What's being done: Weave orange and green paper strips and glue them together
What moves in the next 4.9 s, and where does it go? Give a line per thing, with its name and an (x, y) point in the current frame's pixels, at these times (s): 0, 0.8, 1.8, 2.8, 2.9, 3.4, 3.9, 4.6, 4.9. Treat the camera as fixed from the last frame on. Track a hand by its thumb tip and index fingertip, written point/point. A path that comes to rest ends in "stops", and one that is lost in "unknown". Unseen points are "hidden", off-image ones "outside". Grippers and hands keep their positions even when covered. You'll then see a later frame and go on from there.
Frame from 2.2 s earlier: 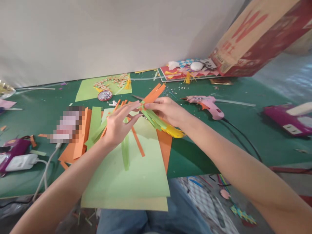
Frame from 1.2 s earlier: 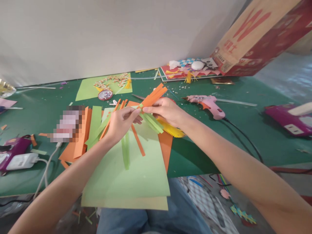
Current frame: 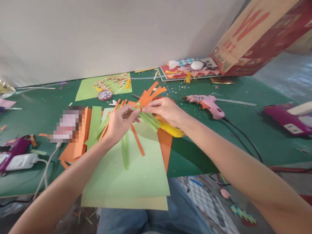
left hand: (142, 109)/(137, 115) (139, 111)/(138, 106) (137, 109)/(137, 104) (140, 109)/(137, 114) (141, 111)/(139, 115) (143, 114)/(142, 117) (142, 110)/(139, 116) (144, 111)/(141, 117) (145, 113)/(143, 119)

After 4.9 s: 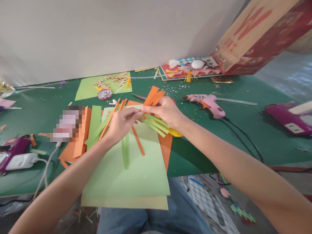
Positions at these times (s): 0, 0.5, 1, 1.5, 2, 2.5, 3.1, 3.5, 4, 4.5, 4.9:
woven bundle of orange and green paper strips: (148, 112) (146, 111) (146, 111) (146, 110) (148, 107) (147, 107) (147, 106) (148, 116) (144, 104) stops
left hand: (146, 112)/(143, 118) (143, 111)/(141, 118) (145, 111)/(141, 118) (143, 109)/(142, 118) (143, 109)/(142, 119) (143, 108)/(143, 121) (142, 106)/(142, 120) (142, 107)/(140, 118) (138, 104)/(138, 115) (140, 111)/(138, 101) (138, 108)/(138, 107)
right hand: (140, 109)/(148, 111) (139, 111)/(146, 111) (139, 109)/(152, 113) (140, 111)/(151, 114) (142, 107)/(151, 110) (141, 109)/(151, 112) (141, 106)/(149, 112) (146, 108)/(142, 111) (139, 106)/(145, 111) (140, 105)/(155, 110) (141, 107)/(146, 109)

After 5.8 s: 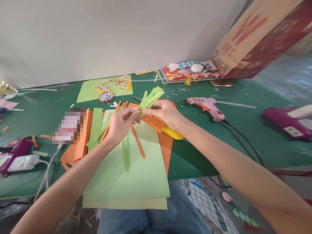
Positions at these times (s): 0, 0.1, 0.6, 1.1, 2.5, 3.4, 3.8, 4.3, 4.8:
woven bundle of orange and green paper strips: (147, 110) (147, 110) (147, 112) (151, 104) (133, 138) (131, 124) (134, 131) (135, 137) (137, 139)
yellow utility knife: (170, 132) (170, 132) (170, 132) (170, 132) (170, 132) (170, 132) (170, 132) (170, 132) (159, 124)
single orange paper strip: (138, 141) (138, 141) (138, 141) (132, 137) (113, 131) (120, 128) (114, 133) (107, 139) (107, 139)
left hand: (140, 111)/(140, 117) (140, 111)/(140, 117) (128, 102)/(133, 110) (137, 135)/(138, 136) (114, 119)/(117, 119) (126, 121)/(118, 131) (128, 124)/(125, 116) (107, 111)/(104, 104) (132, 141)/(135, 142)
right hand: (141, 111)/(145, 113) (142, 110)/(147, 113) (142, 109)/(147, 111) (146, 101)/(151, 104) (126, 140)/(133, 137) (129, 129)/(130, 128) (137, 133)/(134, 132) (141, 141)/(140, 140) (160, 127)/(158, 122)

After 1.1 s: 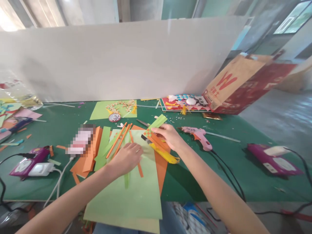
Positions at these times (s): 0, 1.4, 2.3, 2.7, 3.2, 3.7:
woven bundle of orange and green paper strips: (153, 132) (137, 158) (136, 145) (139, 152) (138, 157) (140, 159)
single orange paper strip: (136, 157) (123, 150) (128, 148) (123, 151) (116, 155) (116, 155)
left hand: (140, 155)/(141, 156) (124, 140)/(126, 140) (133, 143)/(126, 150) (134, 145)/(132, 137) (120, 134)/(119, 128) (136, 160)/(138, 161)
right hand: (150, 130)/(153, 131) (132, 159)/(137, 157) (135, 149)/(135, 148) (141, 154)/(138, 152) (143, 161)/(142, 159) (159, 151)/(159, 145)

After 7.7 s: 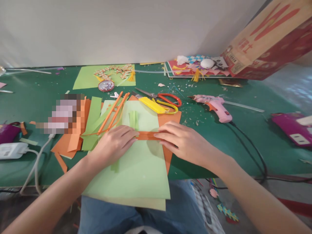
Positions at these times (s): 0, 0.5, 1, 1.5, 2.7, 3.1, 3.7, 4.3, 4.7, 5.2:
pink hot glue gun: (214, 104) (214, 104) (214, 104) (214, 104) (214, 104) (214, 104) (215, 98) (166, 117) (162, 119) (162, 120)
right hand: (162, 140)/(155, 137) (167, 138)/(157, 136) (168, 136)/(164, 141) (170, 138)/(166, 143) (151, 135)/(150, 140) (191, 112)/(194, 107) (210, 103)/(223, 104) (171, 126)/(176, 121) (168, 127)/(170, 124) (168, 128)/(171, 125)

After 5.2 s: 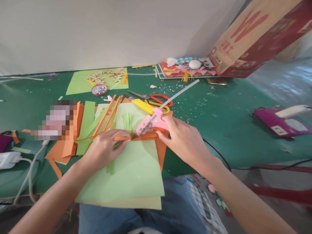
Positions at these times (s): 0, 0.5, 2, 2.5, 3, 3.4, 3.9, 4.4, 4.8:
pink hot glue gun: (154, 121) (154, 121) (178, 113) (184, 110) (191, 110) (187, 111) (163, 117) (155, 118) (155, 118)
left hand: (127, 140)/(129, 138) (128, 142)/(130, 138) (133, 137)/(132, 137) (134, 130)/(134, 129) (139, 128)/(132, 133) (136, 128)/(134, 129) (130, 130)/(131, 128) stops
right hand: (160, 128)/(162, 125) (160, 129)/(162, 126) (178, 124)/(185, 118) (181, 121)/(190, 118) (187, 120)/(196, 118) (184, 120)/(192, 118) (164, 128)/(169, 121) (158, 129)/(162, 124) (160, 128)/(163, 123)

